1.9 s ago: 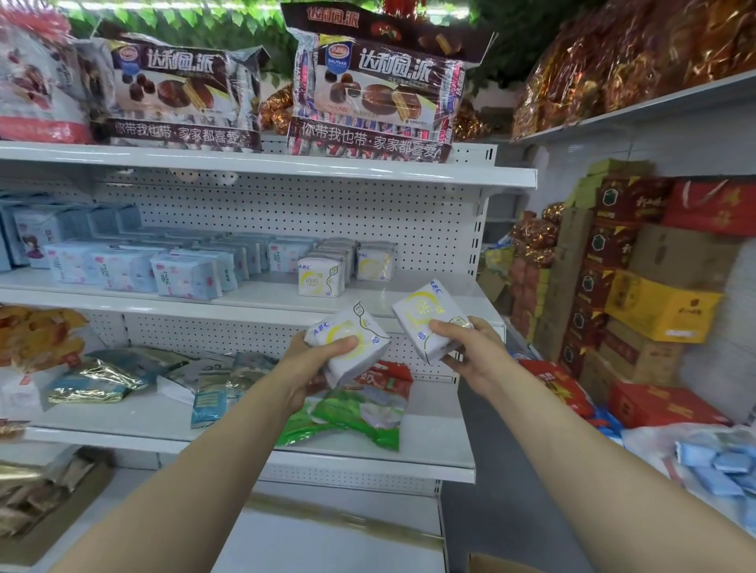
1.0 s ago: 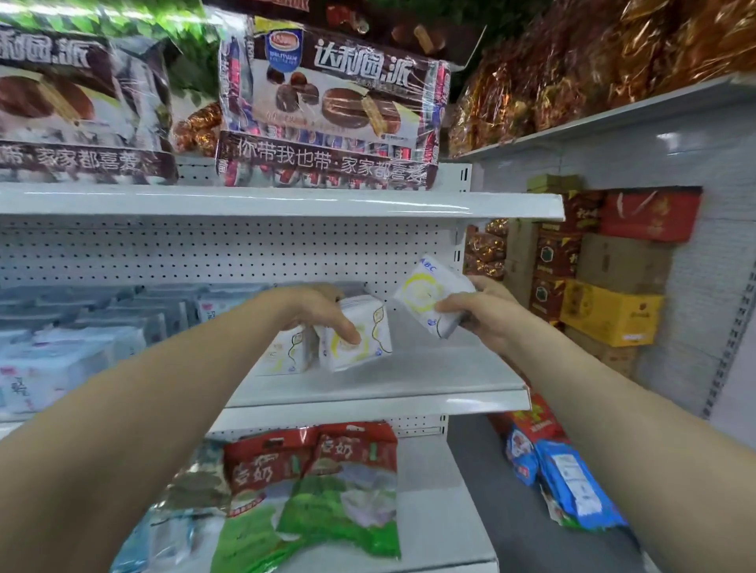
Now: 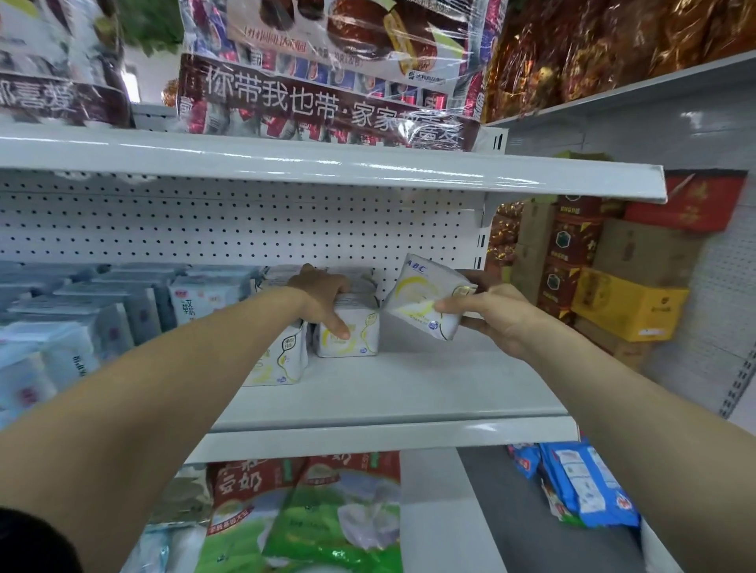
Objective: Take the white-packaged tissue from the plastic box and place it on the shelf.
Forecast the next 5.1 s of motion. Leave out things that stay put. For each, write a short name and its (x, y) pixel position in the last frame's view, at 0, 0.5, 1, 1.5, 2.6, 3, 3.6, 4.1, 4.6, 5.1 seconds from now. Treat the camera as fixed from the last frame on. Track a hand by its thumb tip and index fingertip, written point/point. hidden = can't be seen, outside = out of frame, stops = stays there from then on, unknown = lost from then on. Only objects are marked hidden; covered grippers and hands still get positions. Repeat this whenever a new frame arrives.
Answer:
white tissue pack with yellow ring: (348, 327) (332, 316) (332, 316) (332, 316) hidden hidden hidden hidden hidden hidden
white tissue pack with yellow ring: (429, 297) (418, 305) (344, 350) stops
left hand: (351, 336)/(345, 294) (351, 322)/(340, 281) (296, 282)/(273, 257) (283, 308)/(261, 280) outside outside outside outside outside outside
right hand: (437, 310)/(441, 280) (428, 321)/(432, 289) (361, 365)/(366, 316) (354, 358)/(373, 297) (76, 428)/(142, 352) outside outside outside outside outside

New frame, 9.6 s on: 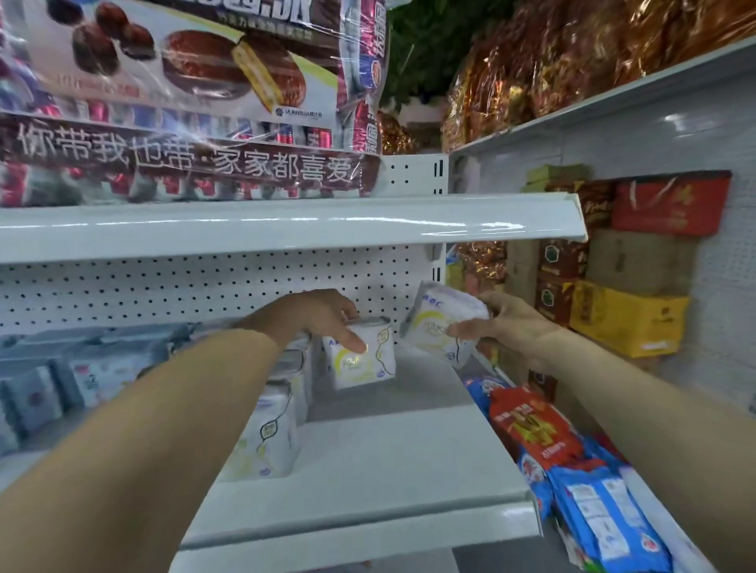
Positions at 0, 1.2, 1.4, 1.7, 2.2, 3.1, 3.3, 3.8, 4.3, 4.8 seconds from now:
white tissue pack with yellow ring: (360, 353) (354, 335) (341, 324) (341, 324) (341, 324) hidden hidden hidden hidden hidden
white tissue pack with yellow ring: (444, 324) (425, 354) (408, 354) (360, 358) (350, 356) (340, 368) stops
left hand: (361, 350)/(356, 327) (357, 343)/(349, 314) (357, 329)/(345, 293) (323, 319)/(308, 285) (296, 333)/(281, 298) (190, 321)/(178, 311) (138, 352)/(123, 347) outside unknown
right hand: (445, 333)/(458, 300) (436, 360)/(438, 334) (418, 358)/(421, 327) (376, 369)/(379, 335) (362, 366)/(369, 329) (261, 326)/(293, 299) (218, 347)/(260, 315) outside/(57, 495) outside outside

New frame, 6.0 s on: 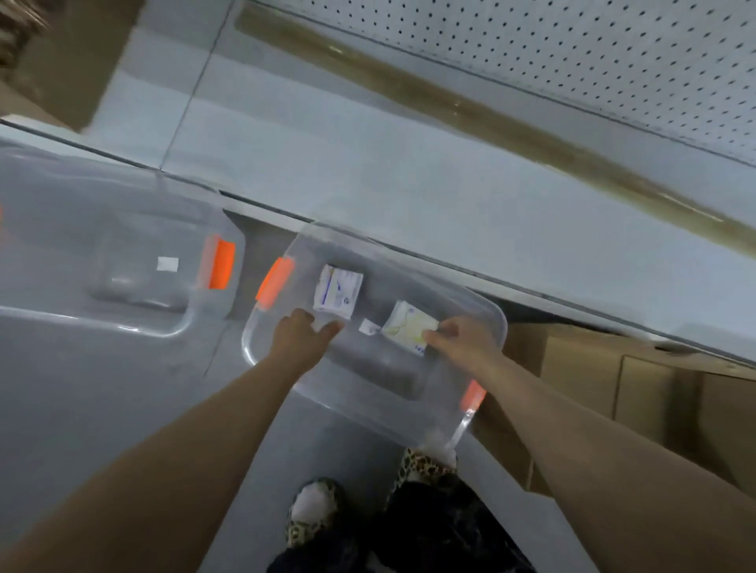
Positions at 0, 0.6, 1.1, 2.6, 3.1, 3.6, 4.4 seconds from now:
white tissue pack with yellow ring: (338, 292) (338, 289) (345, 305) hidden hidden hidden hidden
white tissue pack with yellow ring: (410, 327) (408, 327) (401, 345) hidden hidden hidden hidden
left hand: (339, 322)/(310, 321) (352, 291)/(319, 299) (365, 300)/(323, 309) unknown
right hand: (422, 334)/(435, 336) (402, 333)/(424, 315) (386, 340)/(424, 327) unknown

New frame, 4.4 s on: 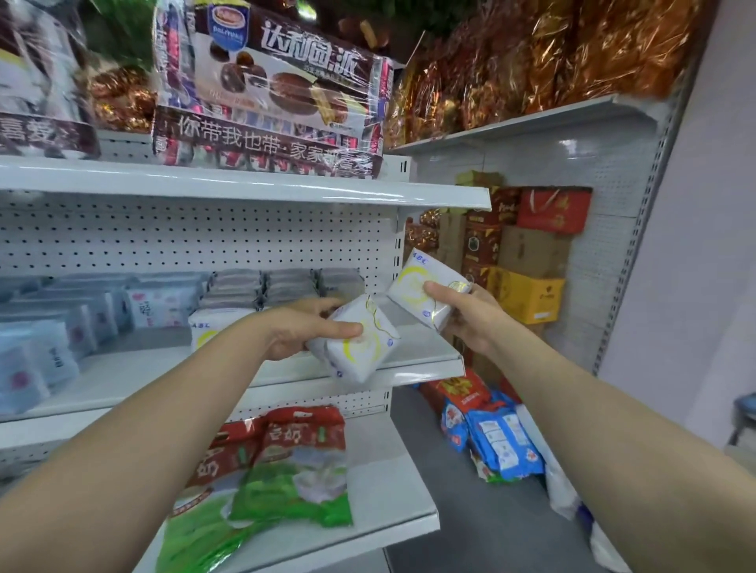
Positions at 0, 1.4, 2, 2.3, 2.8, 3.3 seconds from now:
white tissue pack with yellow ring: (359, 338) (382, 294) (374, 293) (375, 286) stops
white tissue pack with yellow ring: (428, 289) (422, 276) (411, 278) (397, 277) (356, 319) (352, 323)
left hand: (366, 339)/(361, 313) (354, 311)/(343, 286) (350, 310)/(334, 281) (347, 273)/(325, 260) (351, 296)/(334, 289) (346, 324)/(332, 298)
right hand: (425, 290)/(429, 286) (426, 281)/(429, 271) (415, 282)/(420, 267) (401, 282)/(407, 266) (362, 323)/(363, 294) (356, 331)/(362, 294)

